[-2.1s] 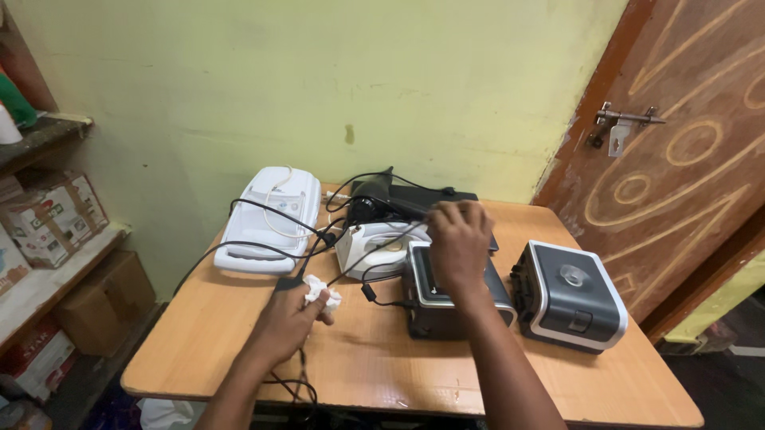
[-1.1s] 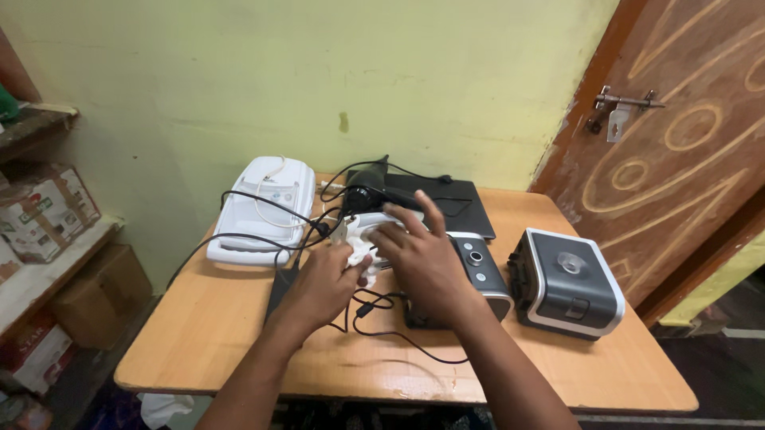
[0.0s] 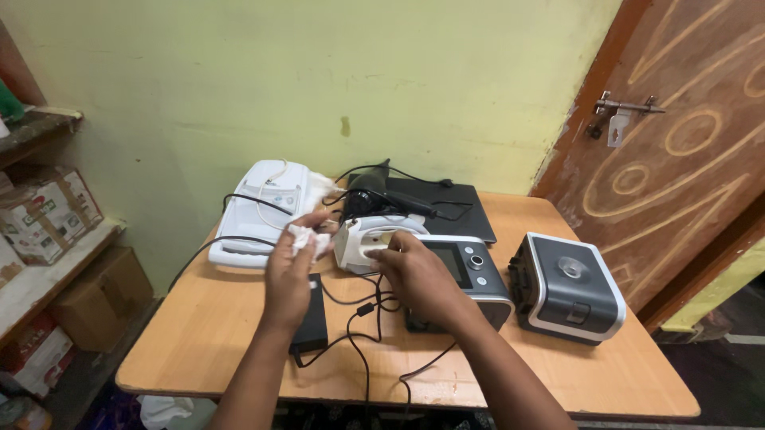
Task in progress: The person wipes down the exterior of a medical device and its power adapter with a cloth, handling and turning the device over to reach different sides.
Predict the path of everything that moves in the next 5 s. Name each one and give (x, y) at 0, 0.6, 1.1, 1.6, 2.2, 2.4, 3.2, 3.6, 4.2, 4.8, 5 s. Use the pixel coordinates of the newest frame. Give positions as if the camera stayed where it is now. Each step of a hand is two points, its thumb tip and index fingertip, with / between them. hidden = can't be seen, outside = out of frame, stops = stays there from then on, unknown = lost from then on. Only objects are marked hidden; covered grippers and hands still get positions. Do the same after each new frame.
crumpled white cloth: (308, 241) (332, 270) (207, 298) (92, 309) (359, 252) (368, 231) (348, 245) (344, 247) (385, 253) (386, 268) (388, 279)
thin black adapter cable: (373, 284) (376, 289) (335, 254) (312, 254) (387, 259) (386, 259) (375, 270) (357, 290) (392, 267) (385, 254) (389, 265)
left hand: (316, 241)/(327, 223) (374, 311)/(374, 311) (214, 280)/(233, 288) (167, 292)/(101, 282) (381, 268)/(381, 260) (375, 253)/(374, 245) (343, 233)/(326, 230) (337, 228)/(347, 229) (385, 259)/(392, 263) (385, 268)/(380, 269) (384, 273)/(373, 279)
right hand: (375, 267)/(368, 253) (385, 254)/(388, 251) (446, 223)/(447, 223) (440, 212)/(439, 213) (395, 246)/(396, 244) (387, 261)/(389, 253) (391, 263)/(390, 257) (380, 283)/(378, 268) (400, 250)/(401, 242) (390, 257)/(386, 250) (397, 256)/(394, 244)

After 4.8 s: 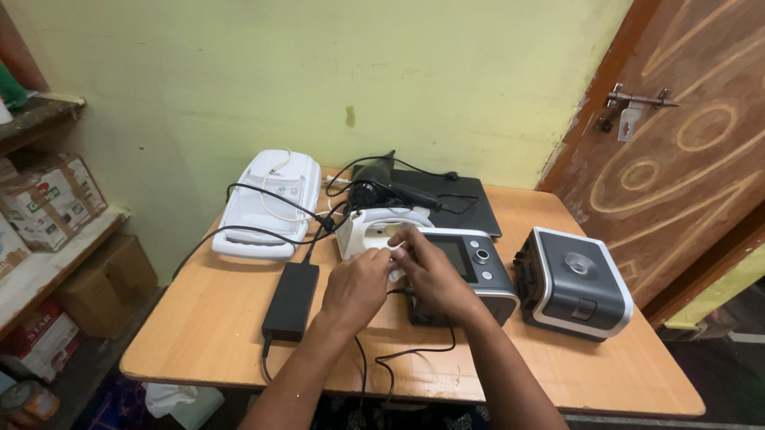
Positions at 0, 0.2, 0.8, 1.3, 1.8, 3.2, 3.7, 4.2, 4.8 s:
crumpled white cloth: (393, 263) (395, 274) (369, 293) (377, 266) (366, 250) (345, 280) (358, 247) (378, 275) (386, 279)
thin black adapter cable: (392, 248) (396, 260) (420, 251) (379, 258) (391, 225) (363, 263) (383, 220) (391, 233) (392, 246)
left hand: (392, 263)/(386, 264) (391, 267)/(380, 273) (364, 287)/(354, 289) (374, 262)/(367, 263) (358, 251)/(348, 258) (367, 272)/(358, 267) (379, 247)/(368, 246) (391, 271)/(374, 272) (404, 273)/(384, 275)
right hand: (397, 251)/(393, 245) (404, 251)/(402, 239) (489, 215)/(485, 208) (388, 263)/(384, 259) (433, 195)/(441, 202) (386, 269)/(370, 259) (417, 203)/(404, 195) (419, 205)/(411, 203) (409, 229)/(397, 221)

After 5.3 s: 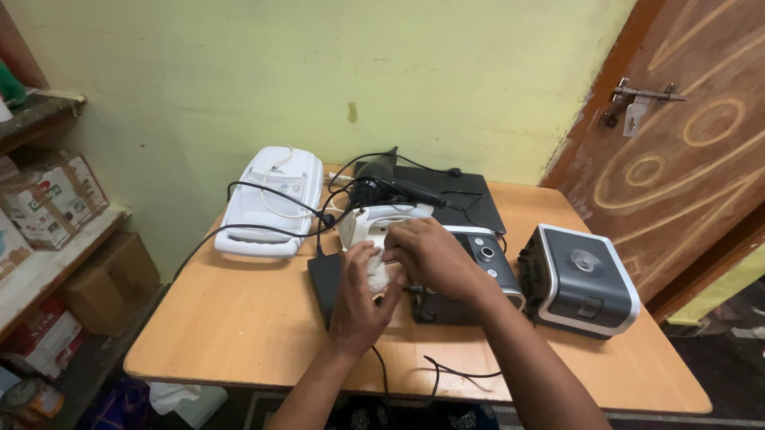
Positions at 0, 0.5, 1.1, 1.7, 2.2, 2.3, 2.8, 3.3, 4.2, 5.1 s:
crumpled white cloth: (377, 272) (386, 266) (363, 300) (355, 321) (361, 327) (365, 308) (357, 252) (334, 269) (345, 273) (350, 304)
black power adapter brick: (325, 285) (325, 285) (325, 285) (325, 285) (325, 285) (325, 285) (339, 278) (316, 272) (303, 281) (330, 286)
thin black adapter cable: (384, 254) (384, 259) (390, 253) (388, 288) (388, 296) (385, 299) (386, 306) stops
left hand: (402, 276)/(374, 246) (391, 265)/(385, 259) (373, 302)/(363, 299) (353, 327)/(358, 304) (356, 326)/(359, 311) (360, 306)/(354, 292) (328, 269)/(334, 264) (306, 261)/(315, 246) (316, 259)/(323, 261) (325, 259)/(327, 247)
right hand: (392, 253)/(394, 246) (394, 260)/(392, 251) (410, 220)/(415, 221) (426, 249)/(432, 245) (401, 264)/(404, 255) (378, 272)/(380, 265) (364, 253)/(363, 241) (332, 281)/(327, 272) (329, 294)/(342, 259) (362, 346)/(340, 324)

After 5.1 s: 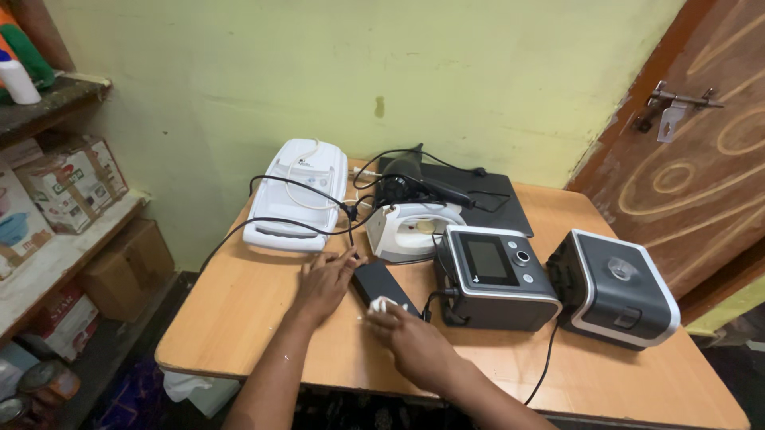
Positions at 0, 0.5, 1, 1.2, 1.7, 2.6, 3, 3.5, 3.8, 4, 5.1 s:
crumpled white cloth: (381, 307) (361, 272) (414, 320) (404, 306) (383, 277) (353, 257) (344, 260) (358, 303) (336, 237) (335, 245) (326, 215)
black power adapter brick: (384, 293) (393, 290) (390, 293) (378, 289) (372, 288) (338, 268) (339, 268) (342, 265) (337, 257) (333, 251) (337, 262)
left hand: (355, 260)/(355, 248) (350, 263)/(365, 261) (373, 280)/(354, 252) (367, 280)/(340, 264) (365, 275)/(356, 285) (326, 233)/(359, 240) (319, 240)/(353, 244) (311, 236)/(346, 251) (312, 246)/(342, 230) (318, 241)/(341, 231) (305, 239)/(345, 225)
right hand: (394, 351)/(370, 327) (354, 307)/(351, 282) (441, 371)/(406, 337) (406, 305)/(397, 268) (388, 280)/(394, 269) (345, 294)/(354, 251) (324, 317)/(347, 251) (340, 370)/(359, 298) (310, 292)/(334, 240) (325, 269)/(336, 250) (304, 258)/(316, 218)

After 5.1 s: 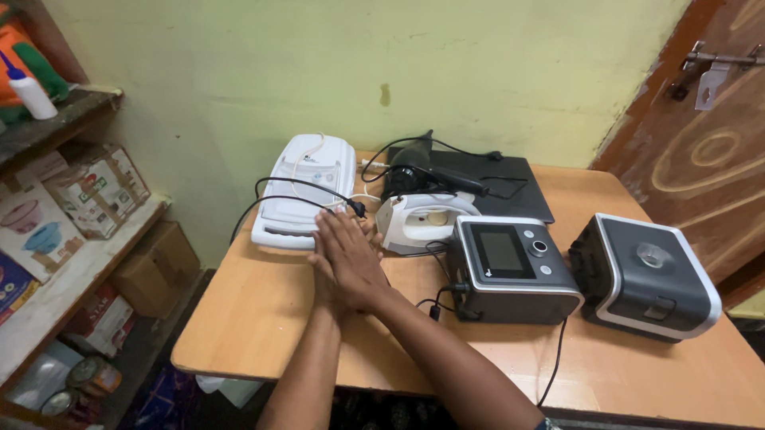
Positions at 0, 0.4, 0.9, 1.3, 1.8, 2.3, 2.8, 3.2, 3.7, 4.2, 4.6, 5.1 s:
crumpled white cloth: (331, 213) (362, 243) (399, 279) (373, 307) (417, 269) (398, 295) (380, 297) (386, 291) (387, 290) (383, 288) (377, 311) (383, 300)
black power adapter brick: (348, 259) (350, 263) (363, 274) (354, 265) (368, 266) stops
left hand: (313, 238)/(354, 221) (329, 236)/(345, 229) (333, 237)/(340, 223) (312, 238)/(344, 232) (346, 239)/(363, 242) (349, 236)/(368, 241) (353, 236)/(366, 241) (353, 237)/(364, 240) (350, 236)/(363, 241) (345, 235)/(364, 240) (347, 233)/(360, 240) (343, 237)/(356, 238)
right hand: (311, 258)/(321, 216) (336, 289)/(363, 246) (403, 289)/(396, 257) (384, 318)/(367, 272) (412, 273)/(411, 253) (405, 298)/(403, 268) (390, 298)/(389, 290) (394, 294)/(392, 277) (379, 325)/(375, 305) (379, 321)/(370, 301) (379, 307)/(394, 293) (391, 298)/(400, 291)

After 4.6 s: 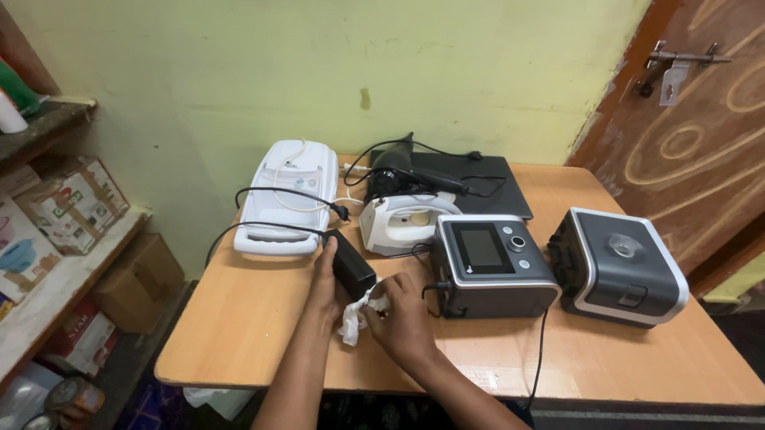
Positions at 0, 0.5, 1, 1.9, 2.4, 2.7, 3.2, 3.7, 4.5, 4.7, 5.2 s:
crumpled white cloth: (361, 313) (367, 302) (378, 256) (374, 230) (393, 226) (400, 241) (410, 238) (389, 238) (379, 263) (367, 254) (351, 267)
black power adapter brick: (350, 264) (351, 264) (347, 267) (364, 283) (399, 304) (395, 311) (401, 306) (376, 304) (385, 311) (394, 319) (388, 333)
left hand: (330, 238)/(344, 244) (326, 242)/(340, 243) (325, 243)/(339, 242) (352, 251)/(386, 249) (416, 298)/(405, 237) (403, 302)/(420, 274) (422, 291)/(421, 260) (379, 292)/(397, 266) (395, 294)/(404, 278) (377, 256)/(366, 236) (345, 267)/(352, 260)
right hand: (363, 309)/(377, 294) (375, 299)/(383, 292) (364, 307)/(369, 266) (343, 284)/(368, 232) (391, 232)/(410, 232) (396, 251)/(419, 241) (399, 243)/(420, 226) (388, 258)/(385, 227) (376, 227)/(376, 224) (386, 224)/(378, 216) (361, 308)/(392, 262)

